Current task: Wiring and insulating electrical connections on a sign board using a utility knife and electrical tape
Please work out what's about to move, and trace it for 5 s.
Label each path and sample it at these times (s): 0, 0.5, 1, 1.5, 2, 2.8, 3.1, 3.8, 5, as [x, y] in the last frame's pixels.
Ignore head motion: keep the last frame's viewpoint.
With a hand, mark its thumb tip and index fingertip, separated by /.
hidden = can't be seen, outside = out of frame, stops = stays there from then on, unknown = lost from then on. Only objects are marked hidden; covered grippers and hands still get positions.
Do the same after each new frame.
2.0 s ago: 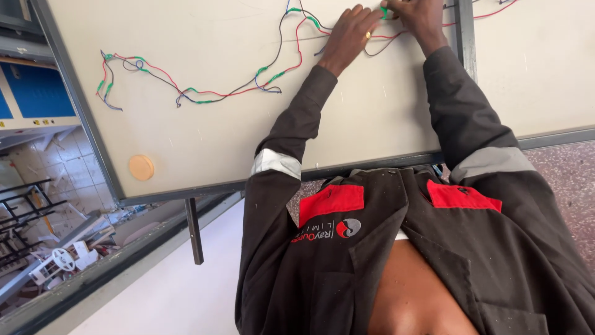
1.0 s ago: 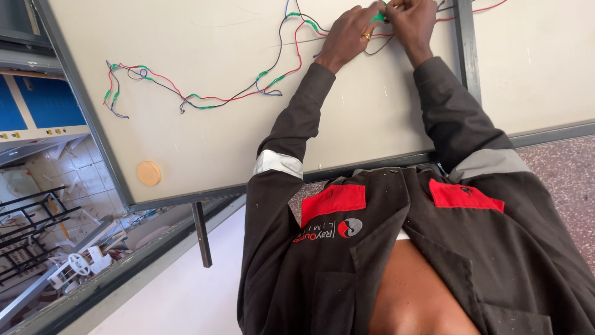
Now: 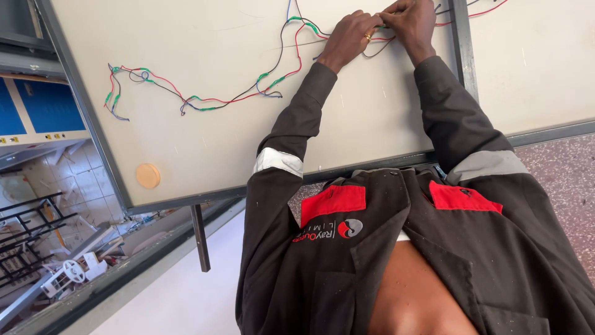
green tape strip: [381, 23] [382, 28] [388, 22] [388, 25] [426, 66] stops
red and black wire harness: [381, 33] [383, 35] [383, 33] [376, 34] [395, 7] [447, 77] stops
left hand: [370, 27]/[379, 26] [372, 20]/[377, 25] [373, 24]/[378, 11] [366, 28]/[375, 24] [370, 28]/[375, 15] outside outside outside outside
right hand: [379, 13]/[383, 11] [397, 36]/[390, 6] [378, 14]/[385, 15] [369, 30]/[384, 35] [407, 6]/[403, 13] outside outside outside outside

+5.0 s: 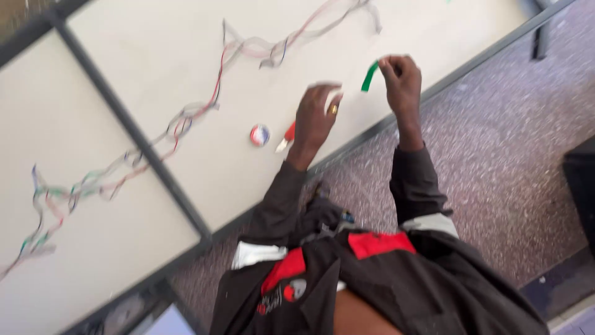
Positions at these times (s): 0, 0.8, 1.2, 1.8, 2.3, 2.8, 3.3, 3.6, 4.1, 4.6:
green tape strip: [370, 75] [155, 194] [103, 212] [146, 201] [145, 178] [151, 180] [147, 182] [141, 174] [139, 160] [154, 174]
red and black wire harness: [108, 181] [108, 181] [108, 181] [152, 170] [144, 174] [147, 170] [135, 175] [135, 176] [152, 166] [149, 170]
left hand: [341, 95]/[340, 85] [154, 207]/[150, 196] [124, 221]/[106, 210] [158, 181]/[143, 180] [133, 188]/[131, 185] [141, 178]/[140, 170] [123, 181]/[129, 180] [131, 183]/[131, 185] [146, 173]/[148, 171] [149, 170]/[153, 176]
right hand: [379, 60]/[385, 64] [157, 208]/[152, 201] [94, 222]/[89, 220] [141, 203]/[146, 202] [144, 177]/[143, 173] [139, 178]/[138, 176] [133, 176]/[142, 186] [127, 166]/[142, 176] [135, 138]/[136, 141] [153, 179]/[131, 176]

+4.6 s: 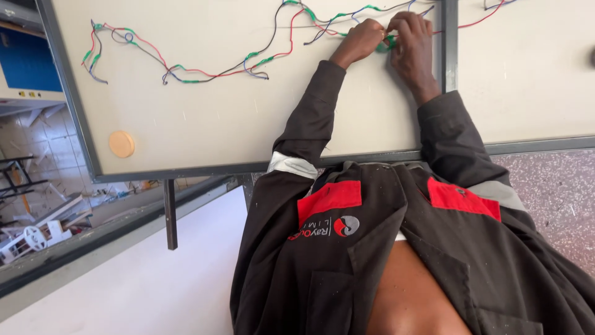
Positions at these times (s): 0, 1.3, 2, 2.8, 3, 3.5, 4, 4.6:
green tape strip: [390, 43] [391, 39] [402, 19] [391, 44] [397, 39] [390, 31] [385, 35] [388, 47]
left hand: [381, 36]/[379, 46] [393, 38]/[390, 39] [388, 38]/[392, 26] [381, 40]/[386, 48] [377, 35]/[381, 40] [381, 33]/[382, 38] [380, 44]/[393, 37] [380, 43]/[382, 48]
right hand: [400, 47]/[390, 30] [410, 52]/[400, 22] [401, 5]/[399, 12] [393, 38]/[392, 30] [388, 34]/[389, 30] [386, 29]/[389, 25] [386, 27]/[382, 25] [399, 48]/[390, 36]

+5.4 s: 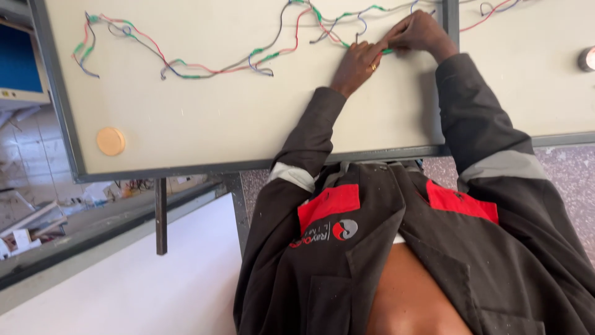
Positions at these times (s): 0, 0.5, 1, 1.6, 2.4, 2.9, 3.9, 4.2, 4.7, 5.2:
red utility knife: hidden hidden outside outside outside outside [593, 106] [587, 104] outside outside
black electrical tape roll: [588, 60] [588, 60] [588, 60] [588, 60] [588, 60] [561, 66] outside outside outside outside
green tape strip: [388, 51] [385, 60] [383, 55] [372, 57] [388, 51] stops
red and black wire harness: [386, 47] [382, 57] [381, 52] [371, 54] [382, 39] stops
left hand: [379, 55]/[388, 43] [374, 63]/[382, 60] [372, 57]/[370, 61] [375, 62]/[371, 60] [419, 69]/[426, 57] [540, 87]/[551, 40] outside outside outside outside
right hand: [386, 42]/[385, 42] [396, 53]/[386, 47] [382, 53]/[382, 52] [379, 52]/[376, 43] [507, 76]/[504, 73] unknown

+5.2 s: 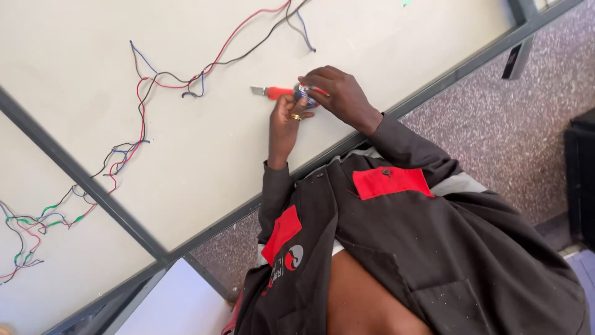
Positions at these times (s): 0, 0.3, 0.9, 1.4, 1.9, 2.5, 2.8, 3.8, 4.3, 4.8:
black electrical tape roll: [305, 95] [314, 103] [310, 106] [292, 102] [308, 106] [291, 111] [290, 108] [298, 109] [305, 110] [303, 114]
clear plastic wrapper: hidden hidden hidden hidden hidden hidden hidden [315, 91] [318, 99] [312, 114]
left hand: [304, 100]/[301, 103] [316, 100]/[320, 106] [309, 84]/[307, 91] [291, 94]/[288, 83] [310, 105]/[303, 104] [286, 103]/[287, 92] [283, 103]/[284, 91] [299, 109]/[291, 101] [309, 113]/[302, 100] [308, 114]/[301, 96]
right hand: [303, 92]/[298, 82] [318, 95]/[311, 92] [324, 104]/[332, 115] [325, 88]/[324, 98] [315, 102]/[329, 108] [302, 105]/[321, 116] [316, 89]/[310, 97] [315, 99]/[307, 85] [313, 101]/[314, 104] [311, 111]/[316, 122]

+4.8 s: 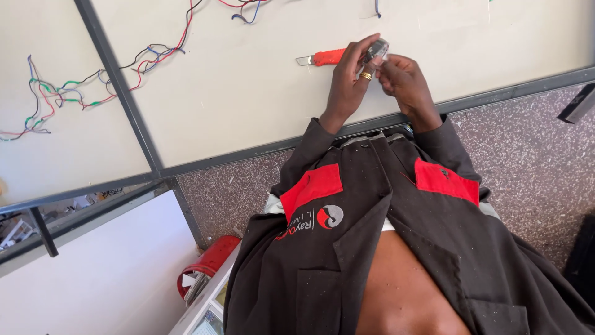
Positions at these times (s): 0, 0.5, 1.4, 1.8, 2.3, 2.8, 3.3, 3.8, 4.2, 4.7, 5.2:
black electrical tape roll: [376, 53] [358, 58] [370, 73] [363, 73] [359, 92] [373, 67] [380, 74] [374, 58] [374, 51] [374, 53] [382, 62]
clear plastic wrapper: [379, 63] [374, 72] [375, 68] [377, 73] [426, 40] [383, 45] stops
left hand: [377, 58]/[379, 37] [347, 52]/[361, 44] [366, 82]/[371, 52] [356, 79]/[369, 55] [362, 82]/[369, 80] [359, 71]/[368, 57] [374, 67]/[369, 66] [367, 65]/[361, 72] [370, 58]/[358, 62] [368, 60]/[375, 42] [374, 53]/[382, 45]
right hand: [379, 60]/[378, 74] [385, 62]/[387, 76] [378, 70]/[381, 82] [381, 66]/[379, 83] [436, 40]/[429, 37] [368, 75]/[374, 75] [385, 60]/[385, 76] [418, 37]/[421, 63] [428, 49]/[435, 55] [377, 62]/[384, 56] [391, 60]/[391, 67]

